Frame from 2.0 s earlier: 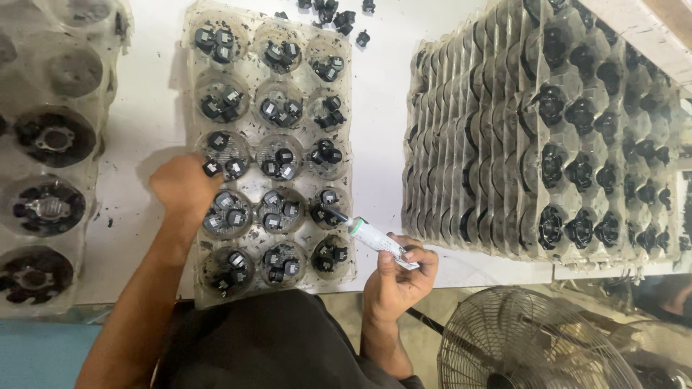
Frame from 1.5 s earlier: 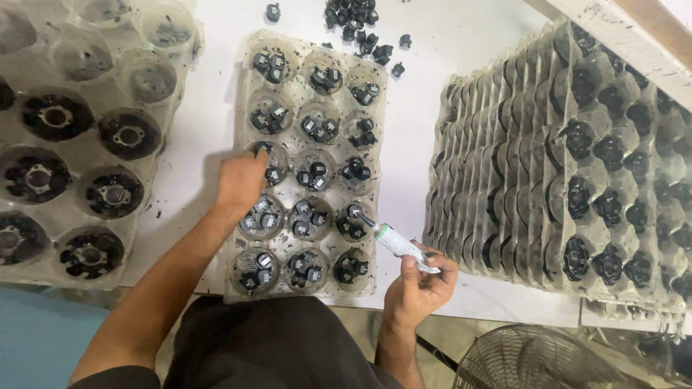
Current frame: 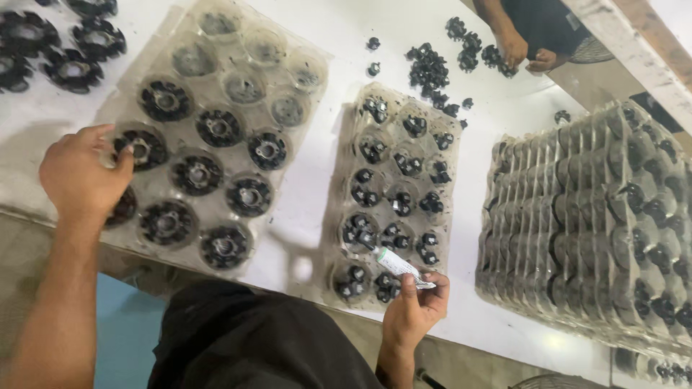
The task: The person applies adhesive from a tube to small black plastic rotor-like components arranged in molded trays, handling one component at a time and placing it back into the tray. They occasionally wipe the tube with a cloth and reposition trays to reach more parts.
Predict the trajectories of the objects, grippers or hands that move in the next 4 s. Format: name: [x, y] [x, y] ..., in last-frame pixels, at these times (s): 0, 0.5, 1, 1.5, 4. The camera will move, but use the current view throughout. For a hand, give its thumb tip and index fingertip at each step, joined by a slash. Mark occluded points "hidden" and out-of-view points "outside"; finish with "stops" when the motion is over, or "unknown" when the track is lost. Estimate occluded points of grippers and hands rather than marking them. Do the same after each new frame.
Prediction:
adhesive tube: [398, 265] [270, 200] [268, 219] [271, 252] [257, 259]
black toothed ring with metal hub: [73, 71] [73, 71] [66, 82] [77, 90] [187, 25]
left hand: [128, 153]/[113, 139] [82, 95]/[22, 52] [88, 102]/[30, 65] [90, 112]/[49, 78] unknown
right hand: [409, 276]/[425, 277] [279, 209]/[293, 209] [274, 230]/[286, 231] [273, 264]/[283, 268] [254, 268]/[261, 274]

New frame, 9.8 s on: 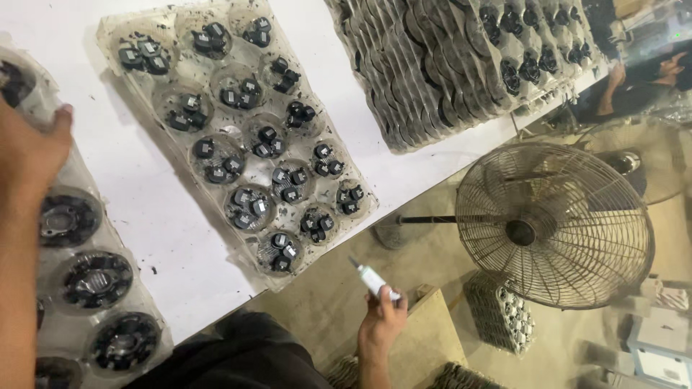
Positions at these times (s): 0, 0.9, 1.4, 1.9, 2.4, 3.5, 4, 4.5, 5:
adhesive tube: [375, 283] [357, 228] [350, 207] [372, 175] [360, 154] [318, 191] [315, 207] [318, 209] [320, 212]
black toothed ring with metal hub: [11, 82] outside stops
small black plastic component: hidden [227, 162] [227, 162] [227, 162] hidden [238, 190] [242, 201] stops
left hand: [101, 144]/[45, 111] [234, 230]/[213, 219] [204, 239]/[192, 232] [206, 219]/[188, 204] [220, 162]/[225, 160] [248, 199]/[228, 168] [253, 211]/[231, 177] [260, 214]/[239, 178] [259, 212]/[236, 178]
right hand: [389, 287]/[393, 285] [359, 168]/[357, 165] [349, 195]/[343, 190] [374, 187]/[379, 184] [373, 166]/[371, 153] [330, 196]/[342, 197] [328, 207]/[338, 213] [330, 208]/[341, 217] [333, 211]/[341, 221]

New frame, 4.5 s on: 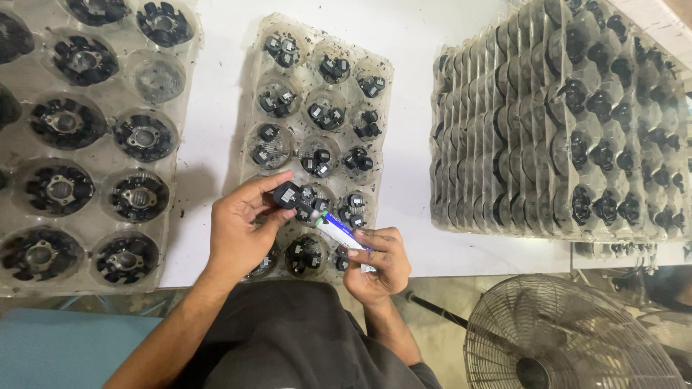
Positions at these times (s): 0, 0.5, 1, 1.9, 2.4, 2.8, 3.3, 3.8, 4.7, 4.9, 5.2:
adhesive tube: [341, 233] [341, 237] [347, 239] [361, 220] [388, 223] [398, 226] [401, 233] [394, 226] [384, 238] stops
small black plastic component: [287, 196] [285, 193] [305, 206] [281, 179] [283, 156] stops
small black plastic component: [267, 102] [267, 102] [267, 102] [267, 102] [267, 102] [267, 102] [272, 98] [278, 93] [336, 190] stops
left hand: [289, 213]/[289, 174] [289, 210]/[287, 172] [299, 218]/[307, 197] [279, 188]/[279, 166] [282, 167]/[287, 149] [299, 147]/[310, 136] [265, 106]/[269, 91] [289, 107]/[289, 84] [337, 200]/[347, 167] [335, 204]/[347, 170] [336, 206]/[345, 170]
right hand: [351, 239]/[357, 251] [353, 243]/[355, 254] [359, 243]/[363, 257] [372, 233]/[379, 240] [391, 234]/[406, 240] [398, 234]/[411, 240] [401, 243]/[413, 247] [399, 238]/[412, 236] [393, 246]/[400, 259] stops

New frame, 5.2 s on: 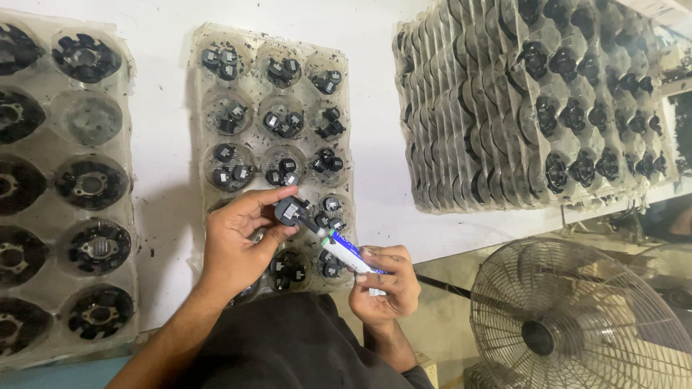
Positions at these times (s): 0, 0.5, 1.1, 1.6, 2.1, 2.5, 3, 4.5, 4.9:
adhesive tube: [346, 253] [346, 255] [352, 254] [348, 252] [375, 239] [367, 235] [375, 237] [343, 254] [345, 257]
small black plastic component: [289, 211] [286, 210] [302, 224] [298, 222] [207, 97] hidden hidden [213, 99] [213, 99]
small black plastic component: [227, 124] [227, 124] [227, 124] [227, 124] [227, 124] [227, 124] [227, 118] [282, 208] [282, 209]
left hand: [291, 227]/[293, 189] [292, 227]/[289, 189] [299, 236]/[308, 212] [287, 229]/[304, 211] [211, 107]/[199, 89] [204, 108]/[209, 101] [233, 131]/[215, 111] [284, 222]/[285, 189] [285, 227]/[287, 191]
right hand: [364, 261]/[365, 275] [363, 260]/[364, 274] [367, 262]/[368, 276] [363, 257]/[365, 270] [375, 247]/[391, 255] [369, 247]/[384, 254] [378, 249]/[395, 252] [356, 261]/[361, 276] [357, 265]/[361, 281]

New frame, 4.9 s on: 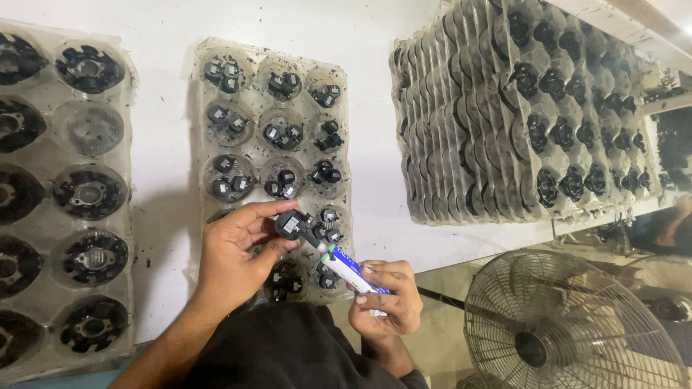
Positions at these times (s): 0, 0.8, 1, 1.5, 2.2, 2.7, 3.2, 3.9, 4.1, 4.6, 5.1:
adhesive tube: [348, 270] [357, 275] [356, 273] [354, 272] [374, 249] [365, 244] [364, 245] [349, 246] [329, 253] [337, 291] [328, 298]
small black plastic component: [290, 224] [310, 240] [308, 238] [303, 237] [221, 133] stops
small black plastic component: [237, 123] [237, 123] [237, 123] [237, 123] [237, 123] [237, 123] [243, 126] [248, 196] [243, 221] [257, 255] [261, 269]
left hand: [290, 240]/[293, 205] [305, 252]/[311, 226] [303, 251]/[312, 228] [294, 246]/[310, 226] [230, 142]/[209, 132] [234, 147]/[207, 140] [230, 132]/[229, 127] [255, 206]/[249, 182] [251, 234]/[244, 203] [265, 261]/[258, 230] [270, 276]/[265, 242]
right hand: [360, 278]/[365, 294] [367, 281]/[374, 298] [368, 281]/[371, 296] [367, 279]/[370, 293] [373, 258]/[390, 269] [365, 252]/[381, 261] [365, 254]/[379, 261] [357, 257]/[372, 254] [335, 266]/[353, 260] [345, 297]/[359, 309] [340, 300]/[348, 316]

